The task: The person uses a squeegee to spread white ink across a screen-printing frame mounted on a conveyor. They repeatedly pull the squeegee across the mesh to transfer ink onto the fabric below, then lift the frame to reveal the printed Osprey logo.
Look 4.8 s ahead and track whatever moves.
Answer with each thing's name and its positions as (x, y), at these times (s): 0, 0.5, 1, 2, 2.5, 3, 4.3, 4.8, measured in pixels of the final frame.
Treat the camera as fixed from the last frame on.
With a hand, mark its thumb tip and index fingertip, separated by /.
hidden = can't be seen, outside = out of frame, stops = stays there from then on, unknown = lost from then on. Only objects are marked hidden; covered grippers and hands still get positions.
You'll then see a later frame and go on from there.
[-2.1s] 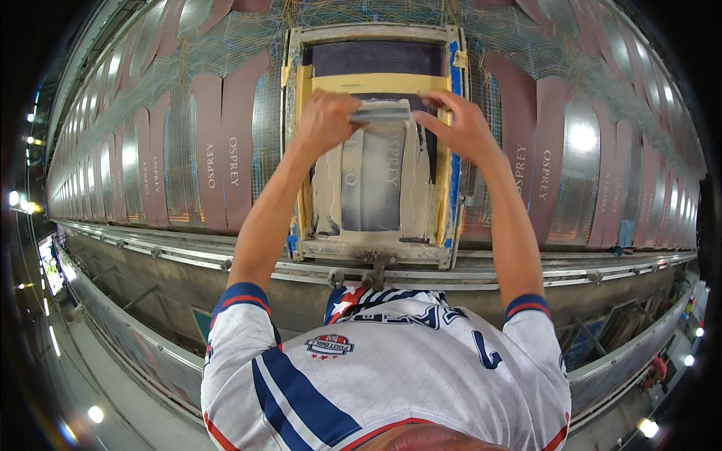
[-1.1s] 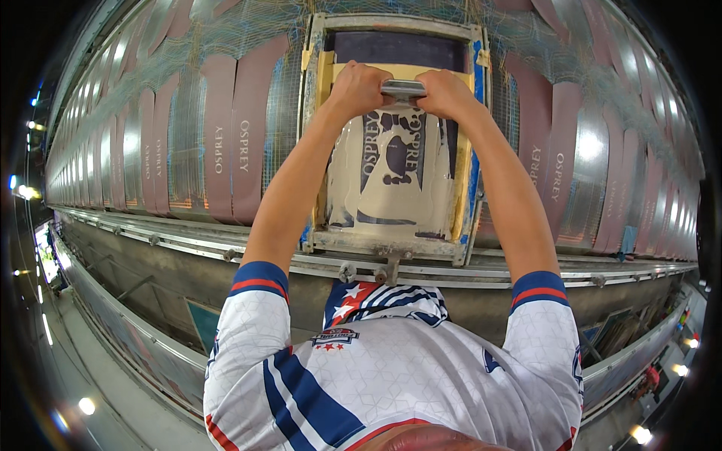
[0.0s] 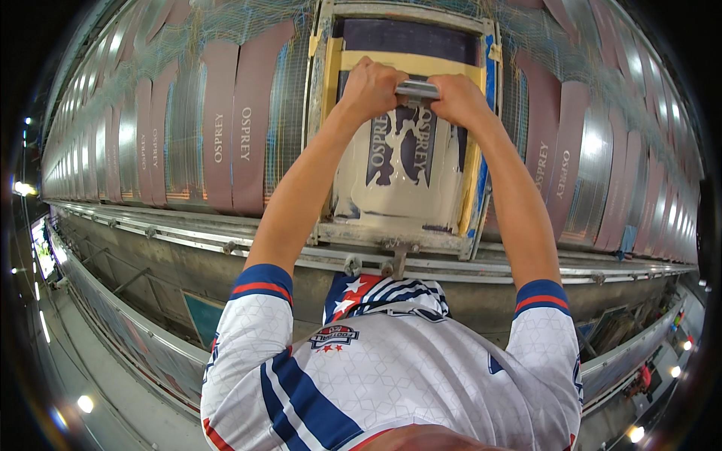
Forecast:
metal-handled squeegee: (415, 90) (406, 202) (363, 194) (241, 133) (244, 78) (245, 127) (251, 105) (250, 192)
screen-printing frame: (404, 130) (404, 130) (368, 118) (240, 127) (240, 127) (240, 127) (240, 127) (257, 123)
left hand: (399, 104)/(396, 96) (383, 202)/(389, 193) (338, 195)/(343, 187) (222, 142)/(226, 138) (239, 90)/(232, 83) (236, 137)/(232, 127) (242, 120)/(236, 114) (234, 190)/(234, 182)
right hand: (433, 110)/(433, 99) (494, 133)/(508, 127) (483, 108)/(486, 111) (323, 104)/(339, 98) (256, 90)/(263, 80) (258, 136)/(261, 127) (263, 119)/(265, 111) (343, 103)/(362, 102)

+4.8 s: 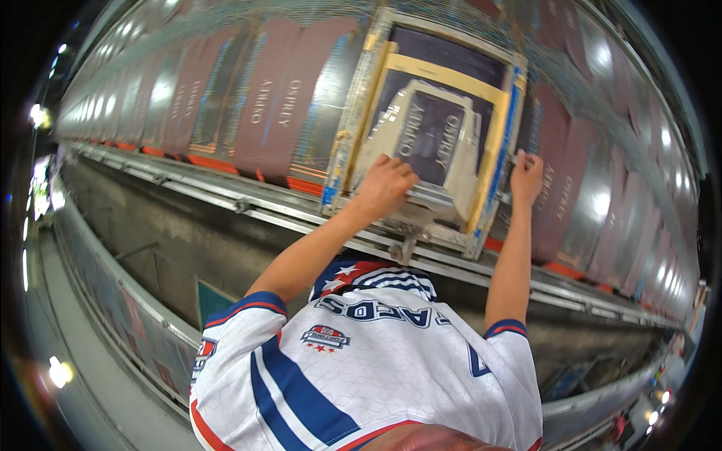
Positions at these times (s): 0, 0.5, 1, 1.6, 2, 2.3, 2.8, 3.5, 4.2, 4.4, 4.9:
metal-handled squeegee: (426, 198) (349, 167) (255, 147) (232, 155) (223, 157) (222, 159) (223, 161) (223, 160) (219, 159) (221, 159) (259, 156)
screen-printing frame: (429, 132) (369, 110) (277, 94) (293, 96) (284, 88) (282, 91) (279, 95) (277, 93) (277, 87) (274, 88) (275, 108)
left hand: (402, 190)/(410, 182) (329, 170)/(338, 158) (245, 152)/(244, 141) (220, 156)/(228, 145) (219, 157)/(224, 144) (220, 157)/(223, 145) (219, 158)/(222, 146) (220, 158)/(222, 146) (218, 160)/(218, 146) (219, 158)/(221, 146) (245, 161)/(250, 146)
right hand: (519, 150)/(526, 154) (461, 124)/(464, 126) (351, 99)/(357, 104) (323, 103)/(337, 100) (317, 106)/(330, 101) (318, 106)/(331, 101) (320, 106)/(333, 101) (319, 107)/(335, 99) (316, 107)/(331, 100) (319, 105)/(334, 99) (357, 103)/(362, 105)

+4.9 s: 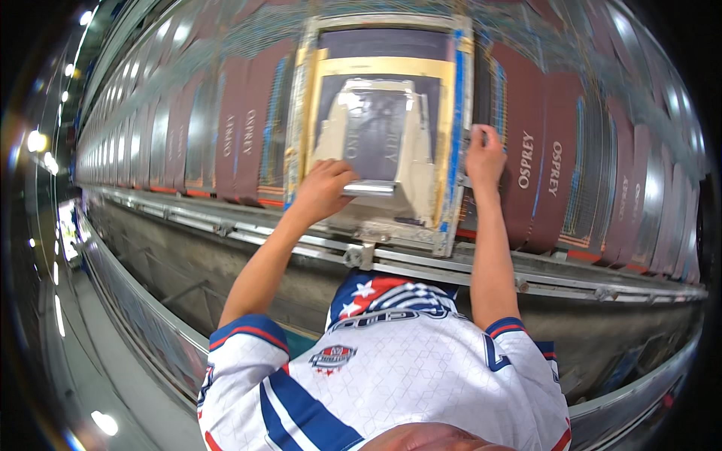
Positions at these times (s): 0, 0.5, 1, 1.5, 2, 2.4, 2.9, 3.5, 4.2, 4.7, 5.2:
metal-handled squeegee: (368, 191) (369, 234) (395, 113) (389, 84) (387, 122) (392, 116) (382, 200) (257, 178) (244, 148) (247, 99) (247, 118)
screen-printing frame: (380, 133) (382, 138) (379, 125) (379, 125) (379, 125) (379, 125) (384, 131) (264, 122) (241, 131) stops
left hand: (349, 197)/(356, 179) (347, 227)/(353, 218) (367, 121)/(371, 115) (376, 94)/(372, 86) (369, 130)/(367, 122) (373, 129)/(371, 121) (357, 203)/(361, 193) (248, 186)/(248, 175) (229, 155)/(233, 144) (240, 113)/(239, 104) (239, 130)/(237, 121)
right hand: (476, 127)/(476, 129) (482, 130)/(484, 132) (475, 131)/(485, 126) (402, 99)/(407, 89) (403, 137)/(404, 123) (404, 130)/(407, 119) (485, 126)/(493, 132) (341, 106)/(350, 107) (301, 115)/(316, 110) (254, 110)/(260, 102) (253, 130)/(255, 121)

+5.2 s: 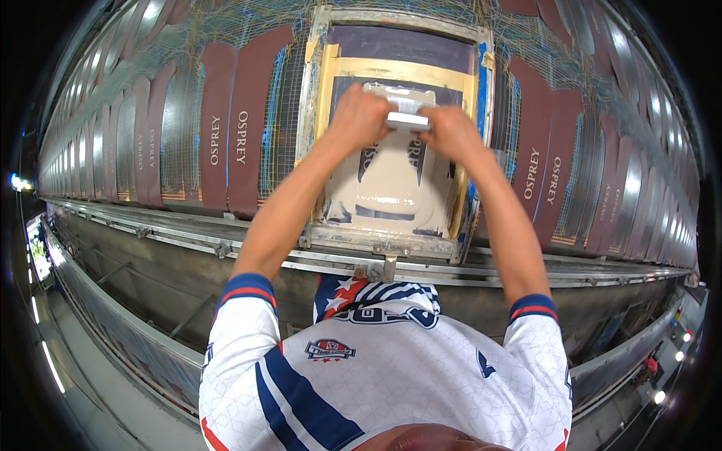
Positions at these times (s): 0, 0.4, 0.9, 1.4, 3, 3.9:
metal-handled squeegee: (406, 120) (406, 145) (403, 203) (294, 176) (257, 181) (231, 188)
screen-printing frame: (397, 133) (397, 133) (396, 132) (297, 111) (379, 113) (267, 136)
left hand: (386, 131)/(387, 119) (382, 152)/(387, 142) (374, 204)/(382, 195) (277, 186)/(281, 175) (249, 206)/(252, 204) (219, 203)/(222, 181)
right hand: (419, 138)/(422, 127) (416, 158)/(417, 143) (498, 135)/(501, 141) (400, 106)/(400, 113) (437, 125)/(434, 138) (361, 124)/(368, 120)

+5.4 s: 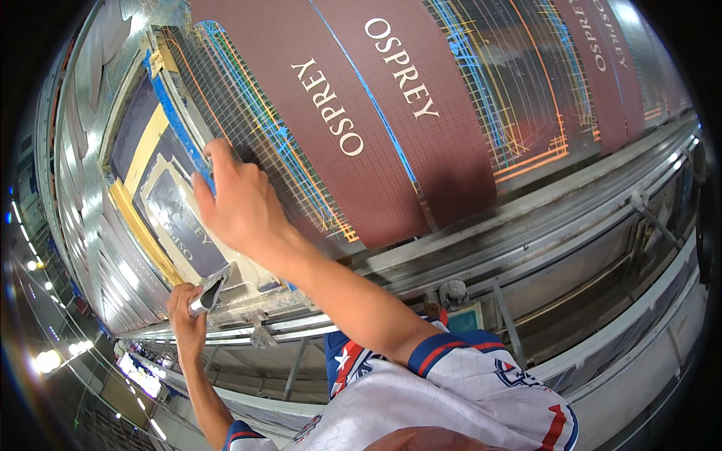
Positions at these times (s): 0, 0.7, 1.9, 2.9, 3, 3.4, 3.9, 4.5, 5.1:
metal-handled squeegee: (210, 293) (227, 270) (157, 165) (237, 284) (220, 256) (158, 161) (239, 279) (220, 283) (196, 322)
screen-printing frame: (175, 203) (200, 199) (201, 201) (201, 201) (201, 201) (201, 201) (201, 201) (196, 191) (157, 246)
left hand: (201, 308)/(197, 291) (224, 281)/(215, 274) (157, 182)/(152, 172) (232, 293)/(224, 285) (214, 266)/(206, 257) (160, 181)/(155, 173) (234, 288)/(224, 281) (214, 290)/(203, 282) (194, 323)/(185, 321)
right hand: (204, 178)/(215, 155) (238, 121)/(251, 110) (167, 167)/(167, 149) (257, 281)/(235, 273) (236, 251)/(218, 243) (169, 164)/(169, 149) (242, 284)/(235, 258) (214, 125)/(239, 120) (161, 217)/(175, 205)

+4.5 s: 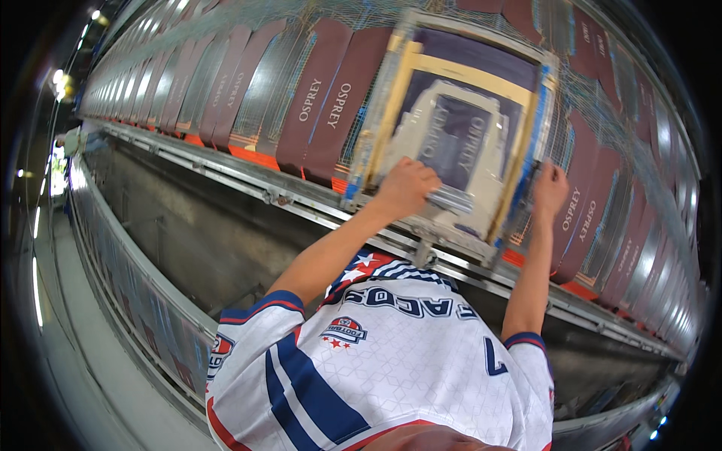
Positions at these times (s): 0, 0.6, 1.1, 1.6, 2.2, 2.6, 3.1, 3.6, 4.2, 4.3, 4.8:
metal-handled squeegee: (447, 200) (323, 189) (369, 89) (326, 169) (329, 160) (270, 127) (259, 128) (321, 150) (377, 69) (373, 86) (348, 155)
screen-printing frame: (453, 135) (362, 107) stops
left hand: (418, 194)/(430, 184) (308, 185)/(317, 176) (355, 89)/(358, 82) (308, 166)/(322, 156) (315, 150)/(323, 147) (275, 138)/(261, 137) (271, 136)/(259, 138) (310, 155)/(312, 142) (363, 74)/(366, 67) (357, 90)/(360, 83) (334, 149)/(338, 142)
right hand: (543, 160)/(540, 166) (447, 121)/(453, 128) (447, 197)/(459, 189) (441, 235)/(451, 229) (439, 238)/(446, 232) (416, 252)/(425, 239) (409, 254)/(413, 245) (417, 205)/(426, 191) (388, 81)/(394, 79) (384, 95)/(388, 90) (368, 166)/(364, 154)

